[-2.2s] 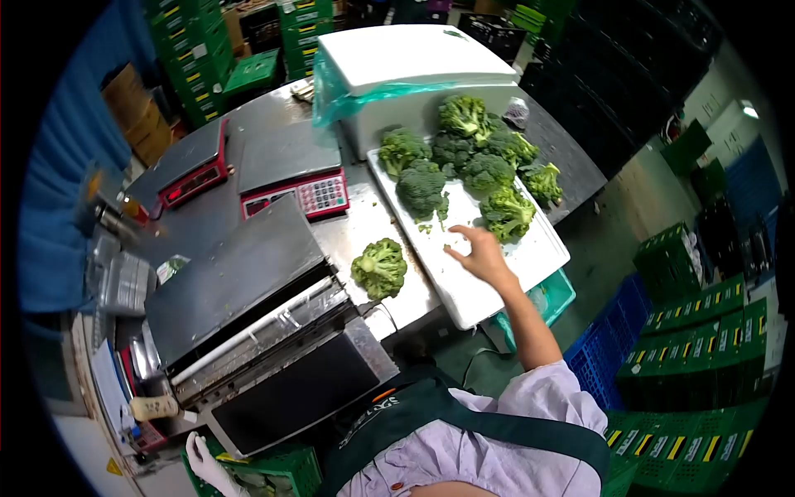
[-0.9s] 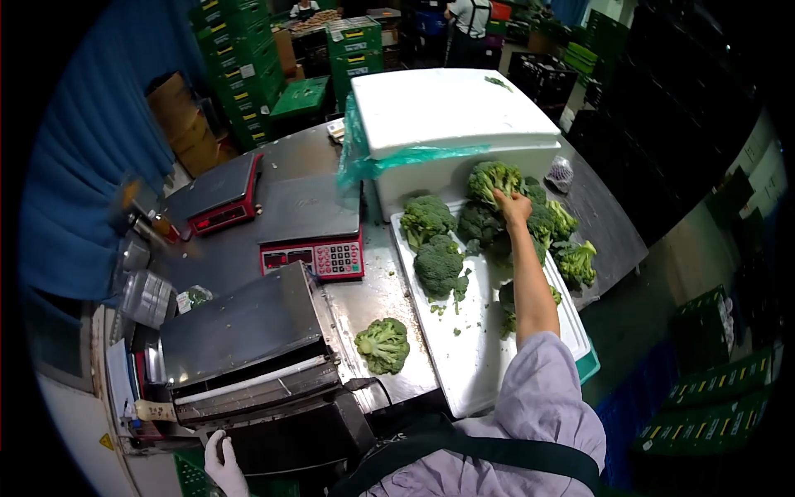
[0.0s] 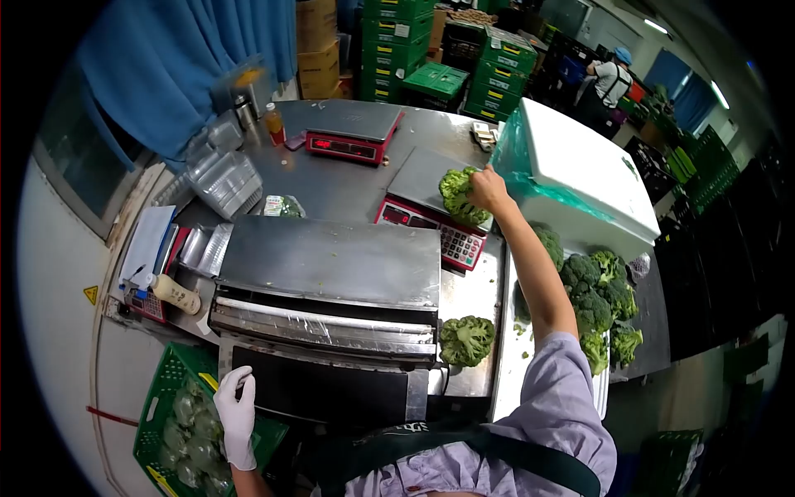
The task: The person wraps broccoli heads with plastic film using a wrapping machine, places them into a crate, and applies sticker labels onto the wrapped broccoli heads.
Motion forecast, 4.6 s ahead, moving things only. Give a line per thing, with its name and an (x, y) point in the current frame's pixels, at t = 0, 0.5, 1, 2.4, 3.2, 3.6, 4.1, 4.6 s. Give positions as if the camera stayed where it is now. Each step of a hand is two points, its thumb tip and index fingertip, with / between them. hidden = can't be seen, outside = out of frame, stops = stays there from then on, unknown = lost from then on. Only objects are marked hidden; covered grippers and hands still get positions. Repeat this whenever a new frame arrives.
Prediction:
broccoli head: (463, 196) (461, 186) (444, 181) (281, 278) (310, 266) (320, 391) (328, 411) (318, 415)
sheet of clear plastic film: hidden hidden hidden (283, 348) (314, 271) (318, 389) (324, 403) (310, 408)
left hand: (250, 379)/(246, 371) (250, 378)/(247, 370) (236, 392)/(233, 384) (223, 341)/(222, 340) (301, 293)/(295, 244) (299, 414)/(292, 394) (287, 398)/(313, 408) (244, 395)/(254, 404)
right hand: (471, 197)/(473, 184) (466, 184)/(469, 154) (449, 172)/(448, 156) (382, 369)/(378, 372) (331, 300)/(333, 233) (338, 405)/(351, 397) (367, 409)/(371, 428) (386, 391)/(397, 410)

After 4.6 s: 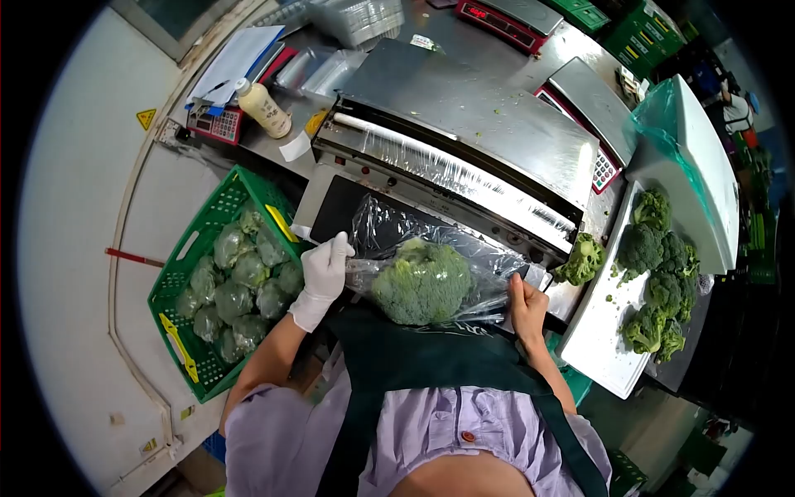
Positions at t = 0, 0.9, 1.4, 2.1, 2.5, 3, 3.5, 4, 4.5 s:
broccoli head: (422, 282) (411, 364) (442, 392) (412, 282) (205, 324) (214, 356) (222, 355) (217, 359) (217, 359)
sheet of clear plastic film: (422, 271) (423, 359) (442, 391) (418, 277) (203, 325) (214, 356) stops
left hand: (342, 236)/(347, 251) (423, 307)/(437, 323) (461, 332)/(478, 348) (368, 318)/(361, 251) (199, 347)/(181, 330) (208, 355)/(204, 362) (204, 360)/(206, 362) (206, 372)/(195, 370) (321, 399)/(311, 395)
right hand: (513, 276)/(510, 302) (518, 302)/(540, 299) (376, 352)/(406, 337) (479, 242)/(423, 223) (337, 255)/(337, 230) (371, 273)/(375, 256) (372, 290)/(375, 277) (386, 343)/(386, 333) (449, 392)/(437, 370)

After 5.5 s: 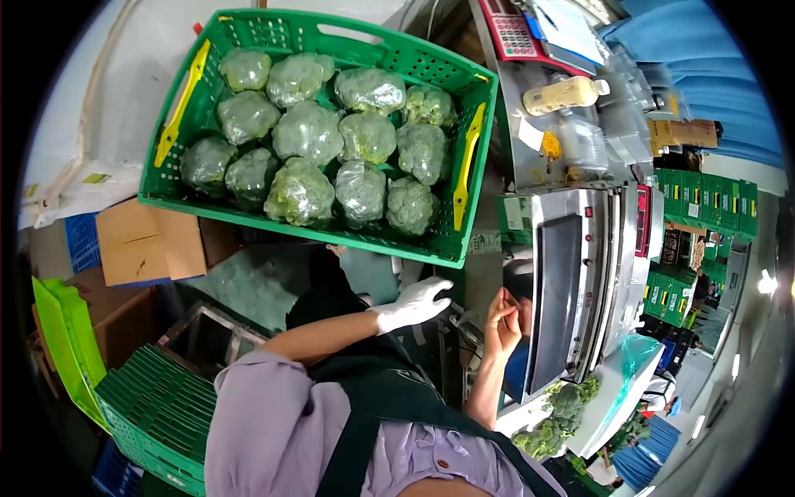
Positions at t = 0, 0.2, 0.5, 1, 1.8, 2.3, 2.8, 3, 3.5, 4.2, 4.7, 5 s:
strip of sticker labels: hidden hidden hidden hidden (410, 340) (349, 311) (268, 241) (269, 229) (302, 226) (269, 221) (261, 189) (270, 194)
white sticker label: hidden hidden hidden hidden hidden (473, 160) (442, 99) stops
left hand: (448, 301)/(449, 284) (464, 268)/(477, 255) (509, 232)/(500, 223) (521, 253)/(513, 253) (404, 340)/(396, 346) (346, 321)/(347, 309) (273, 238)/(278, 230) (271, 222)/(277, 217) (299, 210)/(306, 176) (273, 223)/(279, 218) (268, 198)/(272, 190) (279, 197)/(262, 191)
right hand: (517, 310)/(509, 292) (529, 315)/(515, 295) (536, 319)/(534, 302) (535, 321)/(525, 298) (477, 324)/(459, 305) (487, 164)/(490, 181) (446, 101)/(461, 93) (439, 78)/(453, 72) (365, 153)/(360, 134) (371, 70)/(385, 72) (353, 90)/(369, 65) (296, 169)/(291, 149)

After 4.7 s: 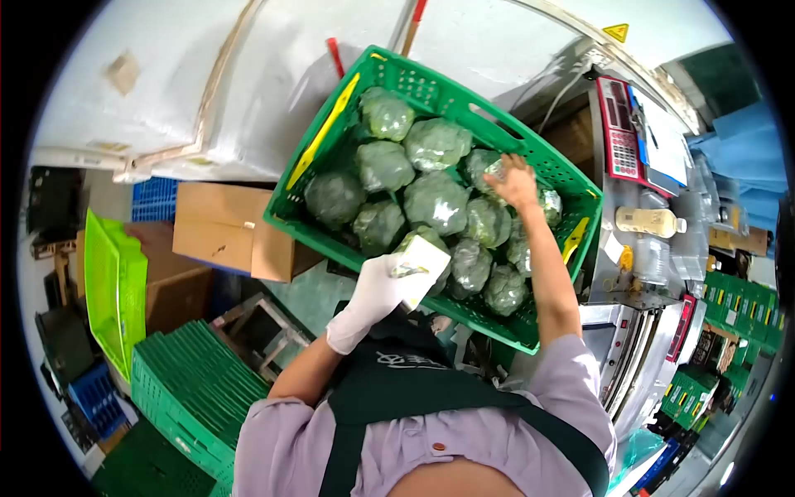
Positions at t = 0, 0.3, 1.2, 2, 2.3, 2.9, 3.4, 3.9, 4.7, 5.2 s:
strip of sticker labels: (417, 270) (429, 280) (376, 254) (402, 229) (393, 264) (329, 252) (345, 239) (358, 238) (353, 269) (402, 258)
white sticker label: hidden hidden (454, 122) (443, 136) stops
left hand: (424, 282)/(426, 273) (437, 286)/(421, 275) (379, 258)/(380, 253) (391, 264)/(394, 248) (393, 243)/(391, 226) (326, 255)/(329, 257) (342, 246)/(344, 244) (351, 260)/(344, 249) (348, 278)/(346, 272) (386, 286)/(376, 285)
right hand: (487, 176)/(504, 155) (464, 276)/(458, 252) (466, 118)/(470, 125) (427, 187)/(416, 185) (395, 246)/(407, 242) (394, 102)/(419, 96) (369, 112)/(391, 95) (389, 185)/(388, 197) (367, 165)/(389, 136) (448, 222)/(443, 233)

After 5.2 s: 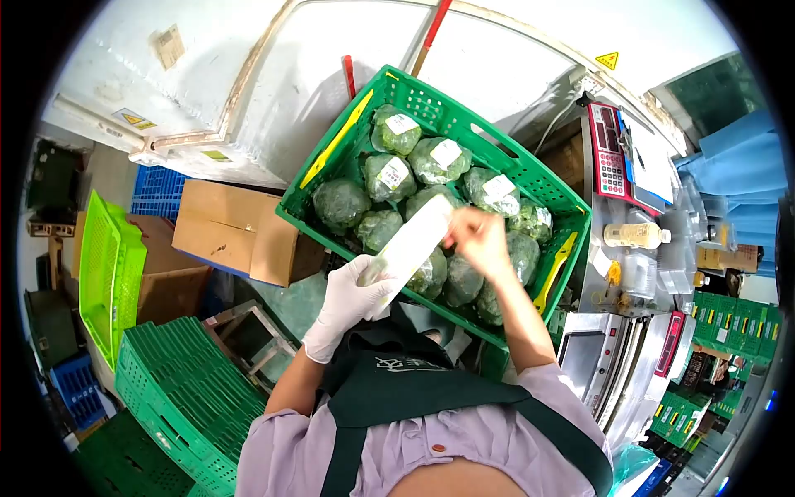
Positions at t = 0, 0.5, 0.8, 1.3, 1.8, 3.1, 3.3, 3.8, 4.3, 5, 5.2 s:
strip of sticker labels: (407, 251) (369, 254) (387, 245) (376, 250) (398, 257) (436, 280) (438, 275) (454, 299) (469, 304) (423, 267) (430, 278)
left hand: (391, 276)/(381, 276) (361, 263)/(365, 267) (377, 254)/(383, 253) (371, 254)/(377, 246) (388, 268)/(394, 265) (426, 288)/(429, 287) (425, 284)/(429, 281) (451, 296)/(444, 295) (468, 296)/(461, 291) (403, 271)/(403, 273) (416, 279)/(413, 279)
right hand: (450, 220)/(445, 231) (421, 205)/(446, 180) (425, 213)/(440, 190) (501, 248)/(502, 248) (490, 221)/(508, 216) (532, 254)/(548, 255) (519, 240)/(537, 235) (466, 300)/(482, 279) (507, 289)/(504, 290) (511, 302)/(526, 301) (497, 312)/(511, 299)

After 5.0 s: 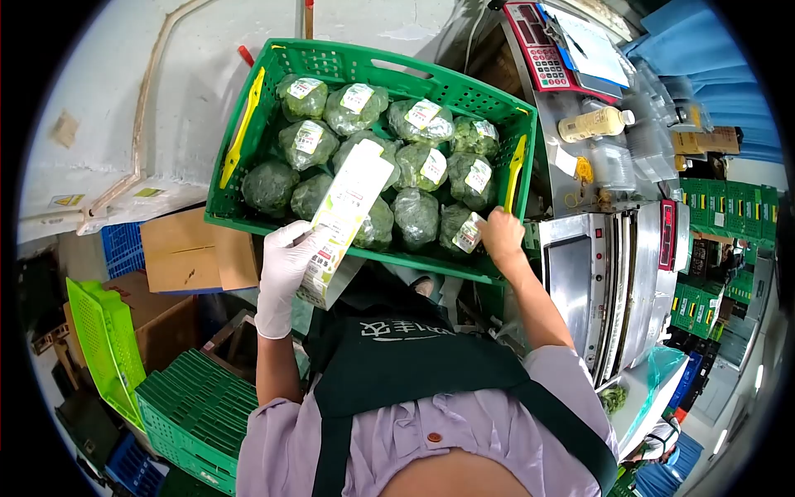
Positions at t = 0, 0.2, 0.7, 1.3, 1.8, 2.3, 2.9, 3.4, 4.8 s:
strip of sticker labels: (344, 220) (355, 230) (408, 254) (365, 257) (341, 220) (382, 246) (260, 259) (306, 259) (229, 298)
white sticker label: hidden hidden hidden (460, 167) (424, 217) (421, 220) stops
left hand: (323, 232)/(326, 234) (338, 236)/(338, 236) (388, 265)/(387, 254) (357, 273)/(356, 257) (335, 244)/(335, 232) (382, 246)/(376, 212) (251, 266)/(251, 274) (298, 267)/(297, 260) (227, 297)/(228, 295)
right hand: (473, 228)/(490, 223) (463, 242)/(472, 225) (449, 236)/(449, 228) (469, 164)/(468, 179) (422, 228)/(424, 199) (407, 219)/(407, 216) (371, 200)/(386, 203) (359, 221)/(356, 201) (309, 198)/(327, 185)

